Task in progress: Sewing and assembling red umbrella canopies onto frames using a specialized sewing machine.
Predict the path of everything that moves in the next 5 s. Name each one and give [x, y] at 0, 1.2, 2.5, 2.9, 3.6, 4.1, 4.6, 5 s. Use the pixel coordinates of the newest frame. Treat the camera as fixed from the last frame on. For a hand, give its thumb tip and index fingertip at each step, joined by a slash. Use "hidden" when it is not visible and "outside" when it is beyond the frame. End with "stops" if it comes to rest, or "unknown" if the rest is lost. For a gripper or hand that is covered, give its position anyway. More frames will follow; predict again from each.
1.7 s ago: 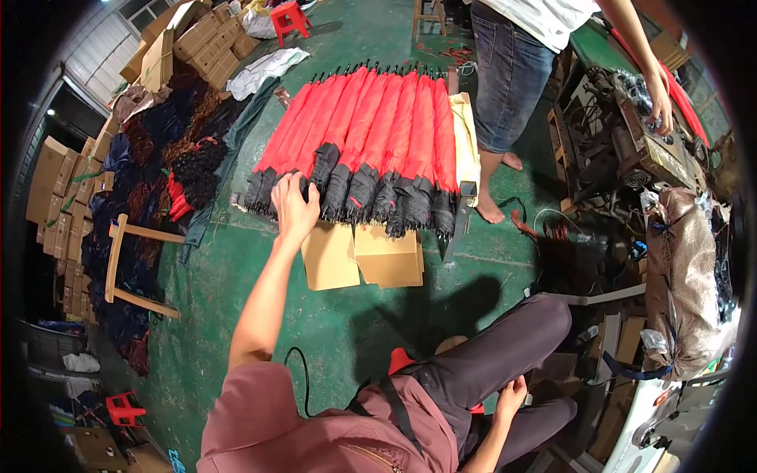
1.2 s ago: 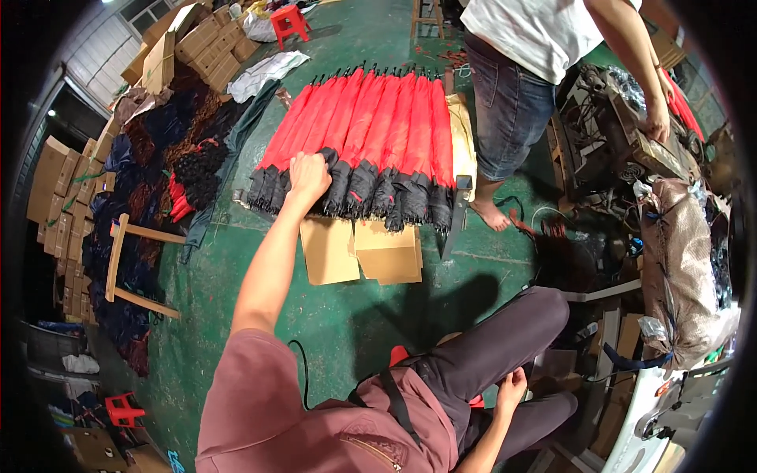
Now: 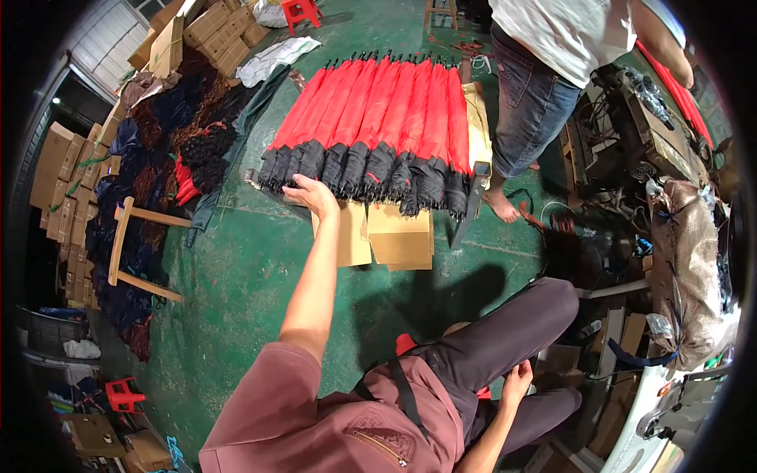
right hand: [515, 360]/[513, 354] [518, 365]/[518, 361] outside outside outside outside outside outside

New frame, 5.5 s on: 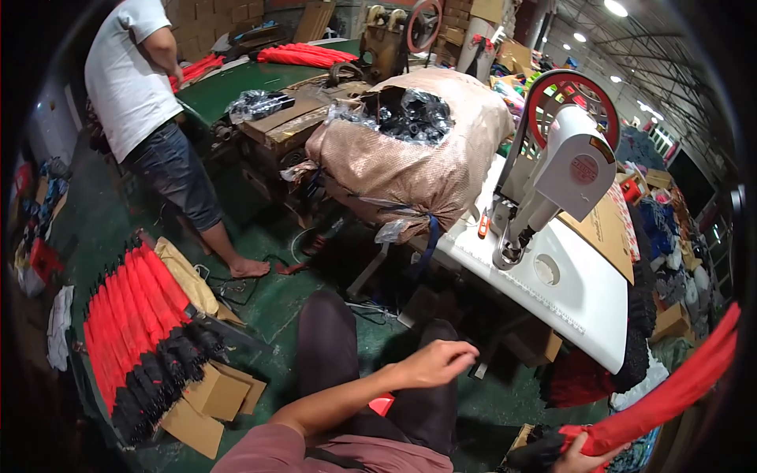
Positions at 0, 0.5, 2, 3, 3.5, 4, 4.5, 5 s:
pair of folded red umbrellas: [648, 413] [464, 279] [475, 286] [472, 282] [464, 280] [491, 265] [470, 268] [446, 253]
left hand: [471, 360]/[475, 354] [486, 378]/[473, 334] [420, 395]/[419, 365] [436, 404]/[440, 363] [432, 405]/[436, 368] [433, 399]/[424, 344] [427, 401]/[409, 343] [395, 380]/[383, 326]
right hand: [586, 431]/[627, 435] [438, 393]/[498, 361] [450, 355]/[451, 322] [444, 369]/[431, 321] [426, 362]/[427, 336] [443, 335]/[442, 304] [425, 343]/[423, 312] [403, 318]/[396, 281]

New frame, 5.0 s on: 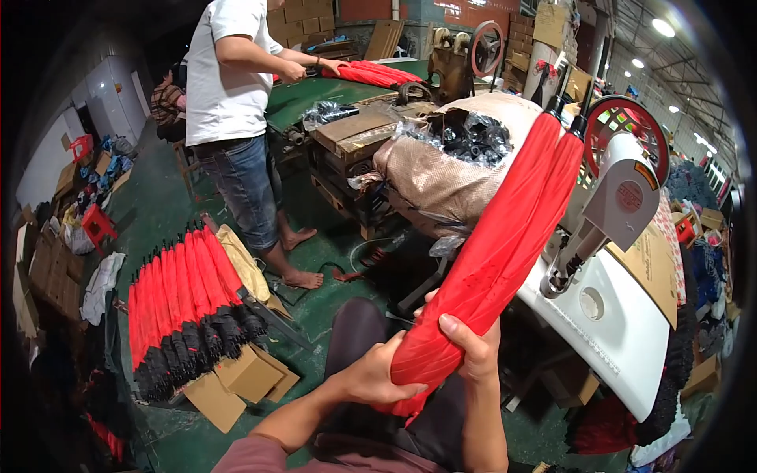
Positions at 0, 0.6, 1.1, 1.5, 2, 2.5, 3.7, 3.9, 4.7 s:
pair of folded red umbrellas: [491, 265] [438, 353] [476, 363] [492, 360] [491, 359] [488, 359] [495, 366] [490, 366] [478, 374]
left hand: [424, 387]/[425, 334] [347, 448]/[369, 398] [374, 454]/[398, 403] [399, 446]/[414, 398] [401, 445]/[418, 398] [395, 444]/[415, 398] [399, 447]/[417, 407] unknown
right hand: [443, 324]/[444, 290] [453, 326]/[436, 324] [483, 339]/[475, 338] [496, 328]/[486, 327] [497, 328]/[488, 324] [495, 328]/[486, 324] [500, 337]/[495, 331] [500, 337]/[496, 331] [484, 349]/[477, 345]

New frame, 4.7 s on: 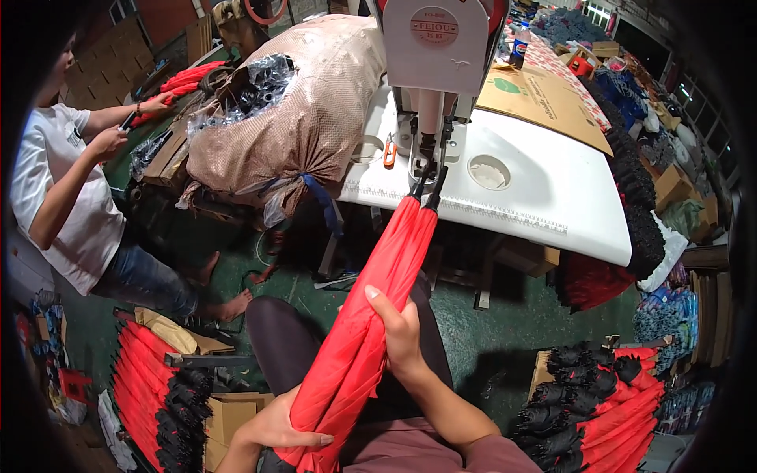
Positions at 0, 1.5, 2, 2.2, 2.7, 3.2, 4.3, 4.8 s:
pair of folded red umbrellas: [360, 331] [169, 434] [143, 362] [153, 363] [151, 373] stops
left hand: [333, 440]/[336, 384] [197, 445]/[176, 444] [156, 366]/[144, 374] [173, 357]/[159, 367] [172, 370]/[161, 376] [228, 350]/[233, 348] [355, 335]/[353, 323] [356, 334]/[354, 324]
right hand: [372, 290]/[365, 288] [295, 378]/[291, 378] [344, 344]/[346, 353] [347, 341]/[350, 350] [350, 341]/[350, 350] [350, 357]/[348, 357] [625, 391]/[630, 400] [615, 405]/[614, 416]

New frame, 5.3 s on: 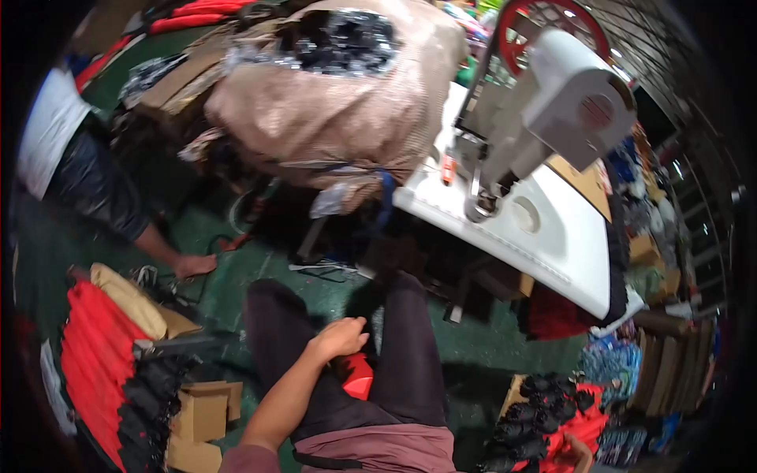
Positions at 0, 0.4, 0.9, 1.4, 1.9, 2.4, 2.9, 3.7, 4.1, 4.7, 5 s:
pair of folded red umbrellas: [570, 443] hidden hidden hidden [543, 420] [575, 404] [565, 288] [538, 282] [505, 276] [534, 287] [534, 287]
left hand: [366, 335]/[360, 326] [375, 332]/[371, 328] [368, 332]/[370, 328] [370, 333]/[371, 329] [362, 341]/[364, 337] [386, 350]/[388, 345] [509, 414]/[482, 344] [473, 414]/[462, 348] [465, 410]/[457, 358] [469, 424]/[475, 391] [471, 420]/[478, 391]
right hand: [569, 417]/[561, 433] [548, 378]/[548, 382] [549, 420]/[551, 411] [549, 447]/[550, 433] [576, 430]/[573, 426] [574, 408]/[594, 416] [470, 416]/[530, 368] [495, 356]/[514, 310] [497, 361]/[513, 311] [470, 417]/[470, 338] [461, 413]/[467, 337]

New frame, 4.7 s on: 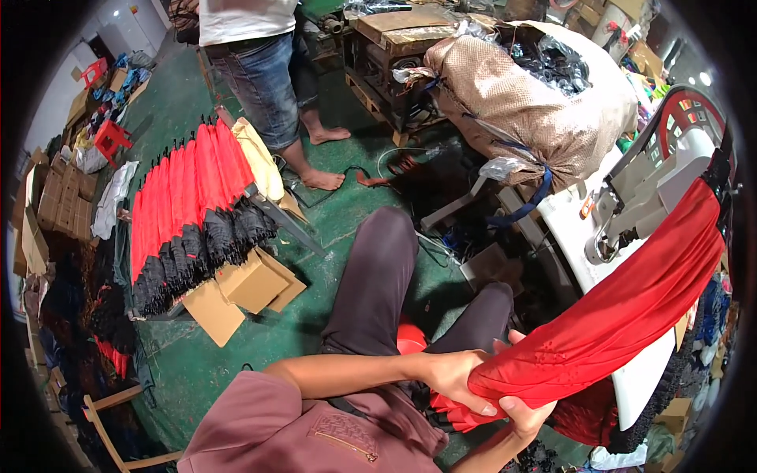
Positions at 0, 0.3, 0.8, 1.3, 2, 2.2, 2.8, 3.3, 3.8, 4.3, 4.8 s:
pair of folded red umbrellas: [609, 313] [609, 315] [597, 311] [587, 301] [601, 307] [604, 306] [613, 306] [642, 306] [615, 268] [517, 242] [460, 297]
left hand: [488, 416]/[510, 392] [493, 413]/[513, 392] [482, 410]/[507, 392] [485, 399]/[508, 376] [490, 408]/[502, 391] [487, 407]/[501, 390] [495, 408]/[522, 360] [485, 417]/[513, 345] [474, 394]/[487, 322] [383, 375]/[410, 300] [342, 396]/[376, 332]
right hand: [503, 399]/[539, 334] [496, 394]/[535, 336] [499, 380]/[529, 342] [505, 372]/[525, 342] [522, 388]/[544, 334] [515, 394]/[539, 339] [506, 381]/[540, 351] [524, 384]/[567, 329] [515, 362]/[546, 308] [503, 279]/[506, 235] [514, 276]/[497, 243]

